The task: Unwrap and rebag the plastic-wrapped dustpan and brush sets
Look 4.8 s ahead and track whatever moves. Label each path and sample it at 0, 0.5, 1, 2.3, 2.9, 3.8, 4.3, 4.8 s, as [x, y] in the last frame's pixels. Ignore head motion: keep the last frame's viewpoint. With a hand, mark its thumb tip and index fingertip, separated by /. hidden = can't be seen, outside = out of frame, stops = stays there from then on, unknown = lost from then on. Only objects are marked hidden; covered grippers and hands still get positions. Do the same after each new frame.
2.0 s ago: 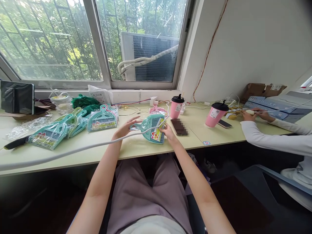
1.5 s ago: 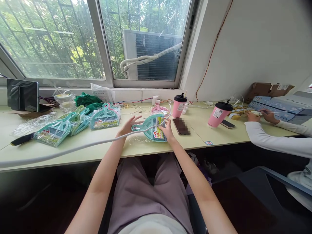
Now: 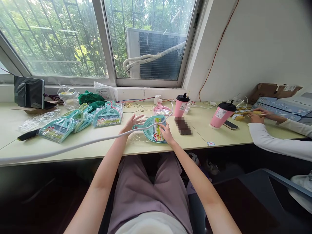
left hand: [137, 114]/[145, 114] [135, 113]/[143, 114] [134, 113]/[139, 111] [149, 112]/[149, 113] [158, 111]/[158, 111] [148, 126]/[149, 126] [146, 130]/[148, 126] [144, 134]/[152, 129]
right hand: [159, 126]/[157, 123] [159, 128]/[167, 118] [158, 126]/[162, 122] [158, 124]/[160, 119] [159, 124]/[160, 118] [159, 126]/[161, 122] [156, 129]/[160, 125] unknown

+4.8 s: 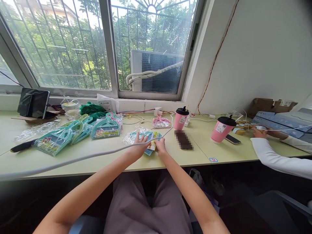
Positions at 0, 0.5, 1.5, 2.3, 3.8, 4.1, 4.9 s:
teal dustpan and brush set in clear plastic wrap: [149, 141] [149, 142] [146, 140] [153, 123] [161, 117] [155, 121] [154, 126]
left hand: [143, 149]/[152, 143] [141, 152]/[150, 153] [135, 141]/[138, 142] [144, 134]/[147, 129] [149, 130]/[150, 134] [153, 126]/[150, 124] [152, 130]/[148, 125]

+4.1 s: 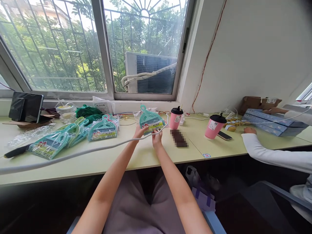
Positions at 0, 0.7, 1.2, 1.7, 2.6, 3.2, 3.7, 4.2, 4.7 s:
left hand: [149, 126]/[146, 124] [148, 130]/[144, 126] [151, 134]/[150, 129] [149, 131]/[147, 129] [149, 130]/[149, 130] [152, 132]/[152, 130] [151, 133]/[150, 131] [151, 131]/[150, 130] [152, 134]/[150, 130]

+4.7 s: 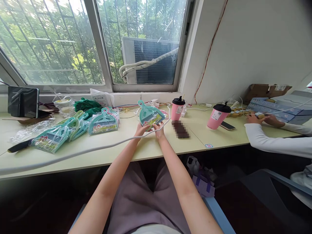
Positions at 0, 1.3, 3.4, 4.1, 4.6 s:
teal dustpan and brush set in clear plastic wrap: [150, 115] [153, 116] [148, 124] stops
left hand: [153, 125]/[150, 121] [148, 120]/[149, 119] [146, 124]/[146, 124] stops

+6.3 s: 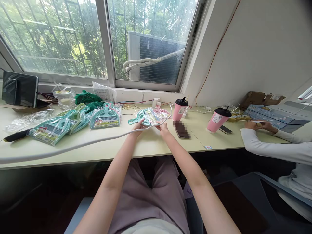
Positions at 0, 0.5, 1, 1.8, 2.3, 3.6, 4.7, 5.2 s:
teal dustpan and brush set in clear plastic wrap: [148, 117] [161, 133] [156, 133] [156, 134] [154, 133] [156, 133] [146, 120] [151, 115]
left hand: [146, 118]/[147, 119] [146, 121]/[145, 118] [147, 126]/[145, 122] [149, 122]/[145, 124] [144, 125]/[141, 120] [144, 122]/[142, 120] [140, 119]/[136, 118] [140, 121]/[138, 117]
right hand: [155, 120]/[157, 117] [166, 123]/[166, 121] [164, 123]/[165, 121] [162, 125]/[166, 123] [167, 123]/[168, 122] [167, 123]/[166, 120] [160, 117]/[160, 114] [153, 104]/[154, 104]

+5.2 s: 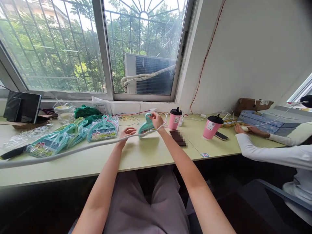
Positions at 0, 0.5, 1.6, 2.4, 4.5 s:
left hand: [136, 132]/[135, 129] [143, 137]/[142, 136] [140, 137]/[139, 137] [142, 139]/[140, 134] [137, 133]/[138, 135]
right hand: [148, 115]/[149, 115] [152, 117]/[152, 117] [158, 134]/[159, 137] [162, 131]/[159, 130] unknown

